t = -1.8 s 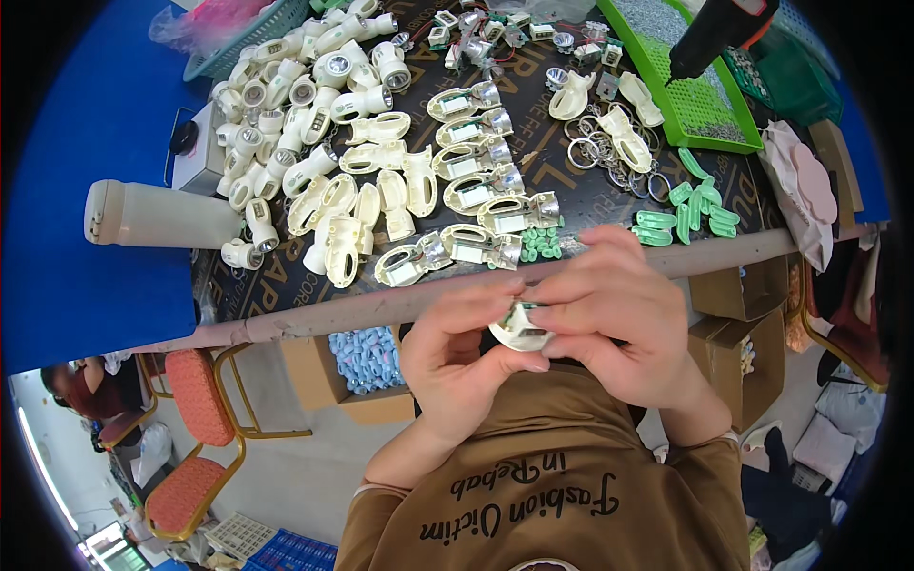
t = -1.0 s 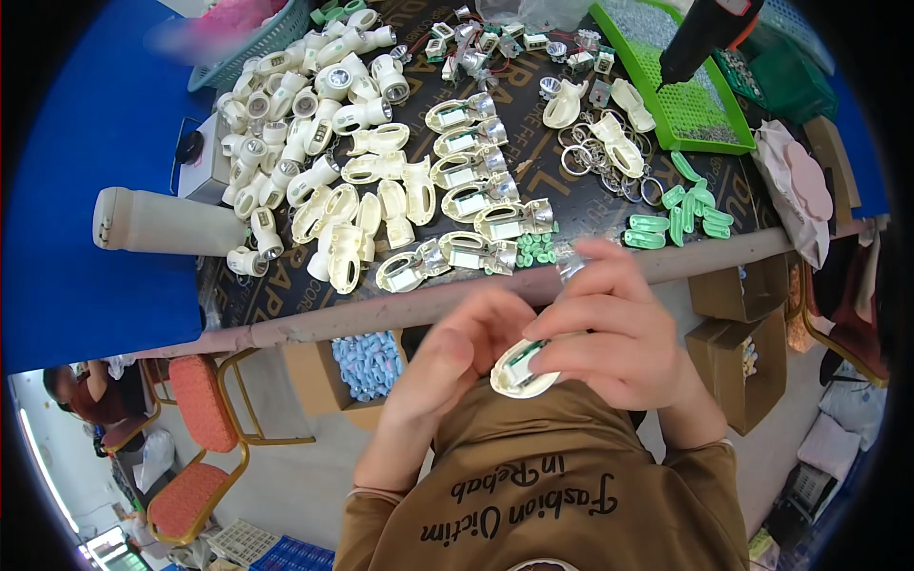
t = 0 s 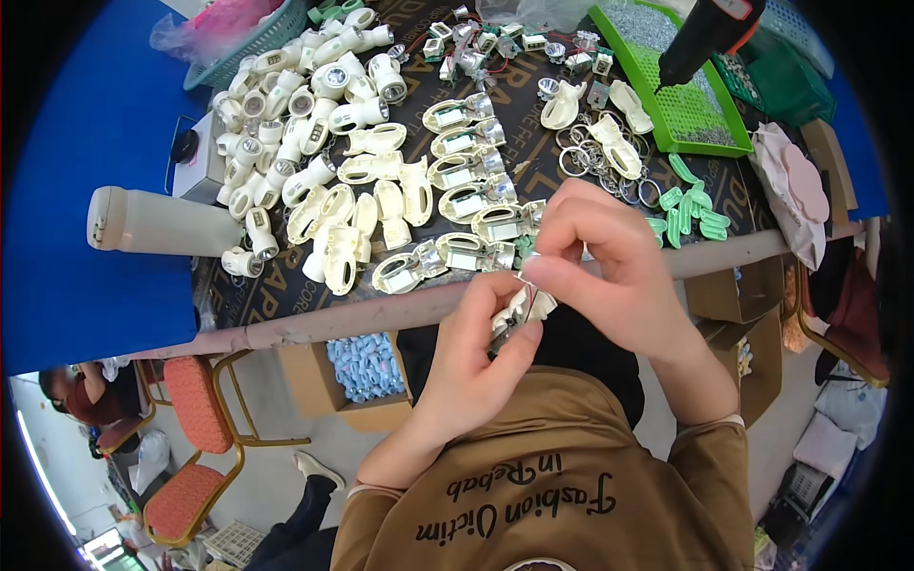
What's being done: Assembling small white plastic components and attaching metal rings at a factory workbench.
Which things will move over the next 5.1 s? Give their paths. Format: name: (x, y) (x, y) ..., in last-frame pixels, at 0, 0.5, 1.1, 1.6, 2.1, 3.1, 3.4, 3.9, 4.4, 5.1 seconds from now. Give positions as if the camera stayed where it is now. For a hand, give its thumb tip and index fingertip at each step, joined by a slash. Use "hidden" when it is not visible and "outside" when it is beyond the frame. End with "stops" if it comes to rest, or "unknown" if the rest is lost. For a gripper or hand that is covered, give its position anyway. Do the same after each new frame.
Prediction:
cream plastic flashlight half-shell: (523, 310) (512, 307) (511, 302) (514, 302) (507, 318) (442, 56) (436, 95) stops
battery module with wired silver reflector: (510, 321) (514, 306) (508, 315) (511, 316) (507, 323) (447, 55) (443, 95) (434, 91) stops
battery module with wired silver reflector: hidden hidden hidden hidden hidden hidden hidden hidden (501, 20) (698, 160)
left hand: (530, 326)/(525, 291) (516, 298)/(522, 302) (522, 321)/(515, 280) (528, 324)/(517, 281) (519, 334)/(510, 291) (529, 318)/(538, 305) (528, 308)/(538, 306) (528, 309)/(538, 307) (529, 309)/(539, 306) (538, 315)/(543, 309)
right hand: (535, 278)/(551, 264) (558, 286)/(562, 280) (566, 296)/(566, 287) (563, 302)/(565, 291) (542, 317)/(555, 297) (479, 61)/(474, 47) (467, 80)/(459, 75) (467, 66)/(446, 66) (502, 31)/(491, 14) (707, 170)/(691, 143)

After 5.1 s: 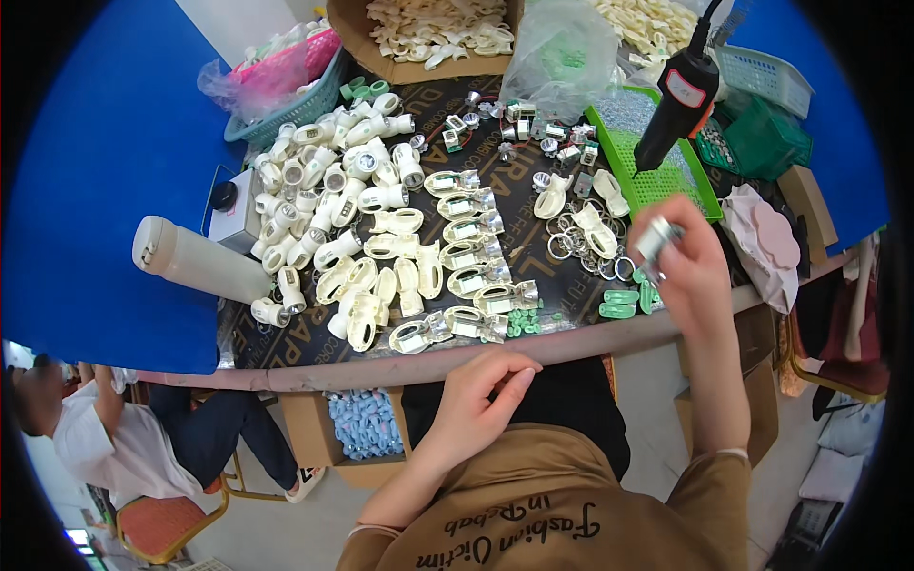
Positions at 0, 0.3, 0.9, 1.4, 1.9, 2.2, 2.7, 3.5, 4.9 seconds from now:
cream plastic flashlight half-shell: (551, 197) (551, 197) (575, 195) (519, 348) (470, 359) (480, 375) (493, 375) (492, 362) (514, 384)
battery module with wired silver reflector: (656, 240) (657, 313) (657, 308) (591, 336) (558, 329) (580, 317) (582, 302) (510, 354) (508, 383)
left hand: (528, 374)/(532, 369) (540, 255)/(537, 248) (553, 225)/(545, 219) (511, 386)/(497, 336) (436, 365)/(456, 297) (445, 371)/(477, 306) (461, 377)/(487, 318) (498, 388)/(473, 342) (519, 404)/(495, 366)
right hand: (661, 248)/(652, 225) (660, 325)/(662, 302) (664, 316)/(656, 288) (598, 350)/(583, 301) (575, 329)/(553, 296) (584, 331)/(584, 296) (604, 310)/(569, 272) (521, 367)/(524, 338) (519, 391)/(516, 364)

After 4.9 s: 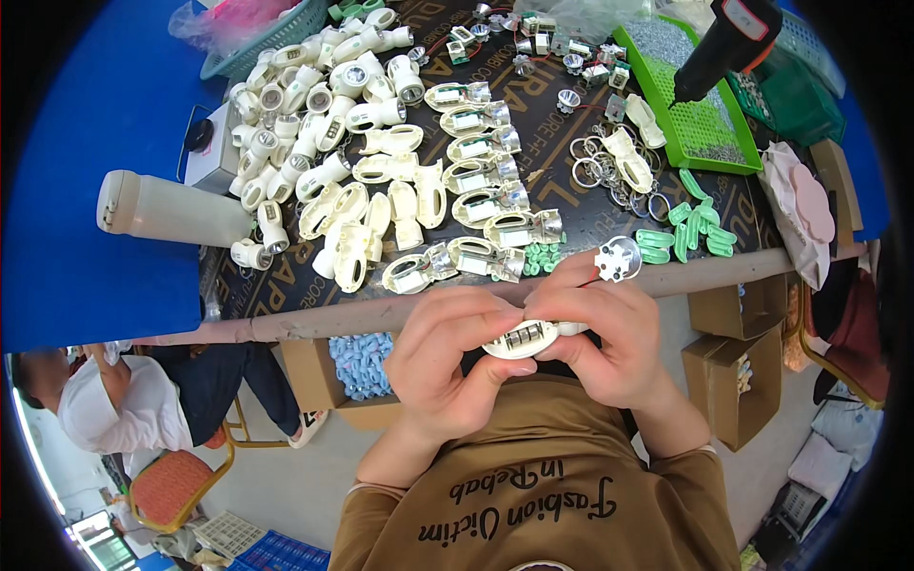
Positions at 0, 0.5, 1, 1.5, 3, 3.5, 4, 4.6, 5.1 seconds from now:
cream plastic flashlight half-shell: (531, 338) (540, 345) (538, 328) (528, 315) (518, 304) (518, 333) (526, 350) (520, 344) (519, 61)
battery module with wired silver reflector: (523, 335) (524, 343) (521, 342) (515, 327) (515, 318) (516, 338) (523, 359) (526, 348) (518, 62)
left hand: (535, 361)/(507, 315) (528, 351)/(557, 292) (555, 350)/(553, 306) (538, 331)/(537, 307) (538, 327)/(524, 283) (524, 351)/(528, 302) (539, 373)/(534, 309) (540, 362)/(528, 308) (520, 322)/(525, 302)
right hand: (536, 346)/(534, 313) (551, 365)/(530, 320) (568, 251)/(553, 242) (563, 257)/(553, 251) (557, 296)/(558, 284) (541, 340)/(568, 306) (552, 360)/(565, 341) (553, 354)/(528, 315) (552, 73)/(557, 54)

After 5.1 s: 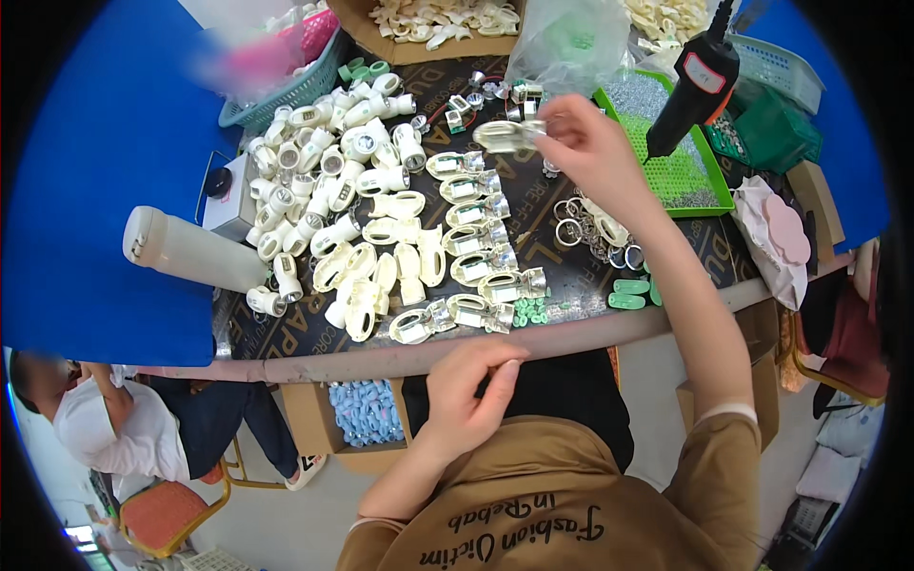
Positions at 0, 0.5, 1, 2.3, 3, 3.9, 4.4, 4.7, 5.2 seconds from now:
cream plastic flashlight half-shell: (508, 136) (458, 148) stops
cream plastic flashlight half-shell: (607, 224) (607, 224) (607, 224) (611, 276) (516, 343) (514, 371) stops
battery module with wired silver reflector: (507, 137) (455, 149) stops
battery module with wired silver reflector: (458, 104) (455, 105) (469, 61) (685, 344) (564, 355) (531, 363) (520, 366) stops
left hand: (511, 366)/(515, 348) (516, 350)/(523, 343) (513, 347)/(522, 341) (603, 306)/(639, 246) (500, 341)/(527, 299) (521, 399)/(484, 357) (527, 403)/(491, 360) stops
right hand: (537, 142)/(542, 124) (481, 115)/(464, 107) (459, 68)/(446, 54) (687, 354)/(668, 326) (578, 355)/(552, 338) (552, 379)/(554, 361) (548, 383)/(545, 365) stops

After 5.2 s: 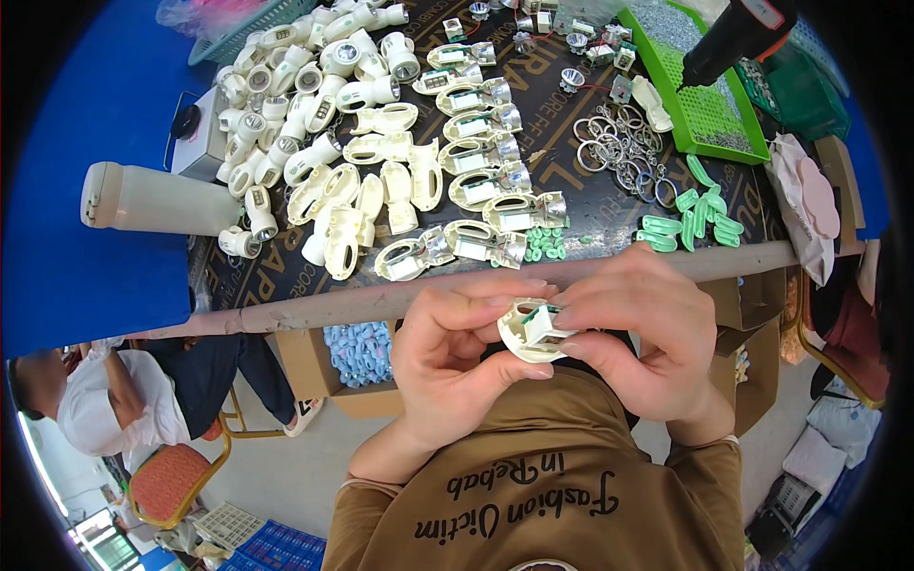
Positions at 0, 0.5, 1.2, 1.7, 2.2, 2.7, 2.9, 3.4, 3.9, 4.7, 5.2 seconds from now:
cream plastic flashlight half-shell: (528, 331) (533, 332) (549, 335) (549, 361) (541, 325) (539, 313) (542, 310) (531, 291) (531, 291) (525, 306) (532, 336)
battery module with wired silver reflector: (541, 324) (546, 325) (543, 331) (545, 355) (533, 331) (531, 327) (534, 320) (528, 303) (527, 308) (522, 323) (529, 347)
left hand: (541, 365)/(505, 311) (542, 367)/(506, 312) (545, 357)/(536, 304) (521, 374)/(537, 302) (552, 337)/(570, 294) (535, 318)/(556, 298) (543, 307)/(553, 307) (535, 299)/(538, 268) (540, 315)/(525, 272) (540, 325)/(524, 282) (530, 363)/(528, 310)
right hand: (569, 341)/(568, 322) (573, 343)/(574, 320) (553, 348)/(560, 312) (569, 361)/(564, 338) (619, 274)/(611, 247) (607, 267)/(592, 260) (590, 269)/(597, 259) (584, 295)/(586, 285) (576, 288)/(577, 279) (565, 301)/(575, 291) (550, 361)/(582, 324)

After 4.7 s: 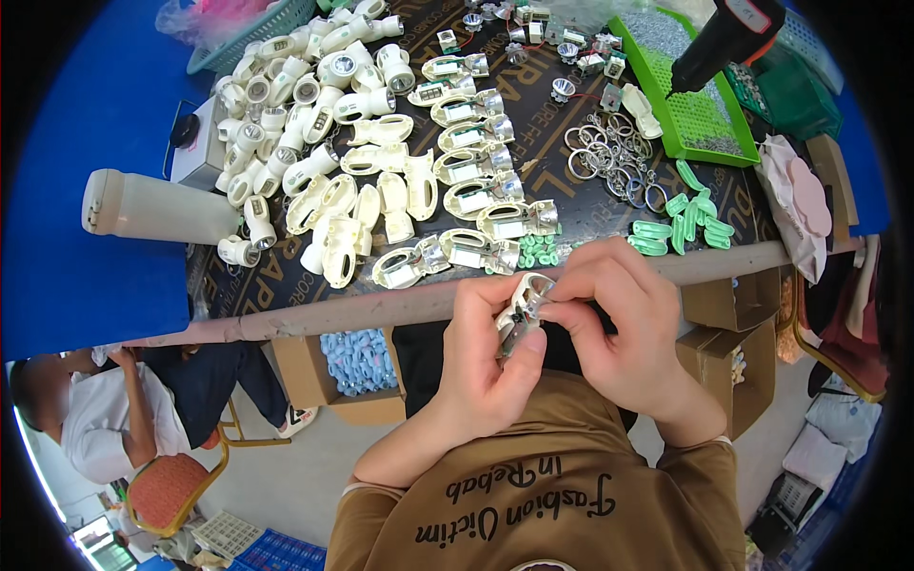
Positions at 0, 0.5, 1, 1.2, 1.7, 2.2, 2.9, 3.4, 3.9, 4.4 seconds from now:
cream plastic flashlight half-shell: (518, 310) (526, 338) (527, 325) (526, 322) (561, 205) (534, 130) (536, 142) stops
battery module with wired silver reflector: (516, 325) (523, 348) (519, 338) (520, 334) (559, 207) (531, 128) (532, 138) stops
battery module with wired silver reflector: (590, 63) (590, 63) (590, 63) (590, 63) (590, 63) (590, 63) (623, 90) (654, 120) (587, 343) (556, 349)
left hand: (534, 328)/(517, 287) (524, 365)/(522, 314) (536, 338)/(522, 303) (533, 333)/(524, 305) (516, 330)/(502, 264) (517, 301)/(529, 301) (512, 303)/(526, 300) (520, 311)/(528, 301) (556, 349)/(578, 326) (557, 360)/(550, 334)
right hand: (557, 304)/(566, 294) (543, 362)/(574, 325) (546, 335)/(564, 293) (548, 330)/(570, 285) (604, 202)/(597, 171) (558, 151)/(572, 134) (594, 63)/(587, 50) (669, 127)/(646, 113) (577, 368)/(580, 322) (567, 361)/(564, 339)

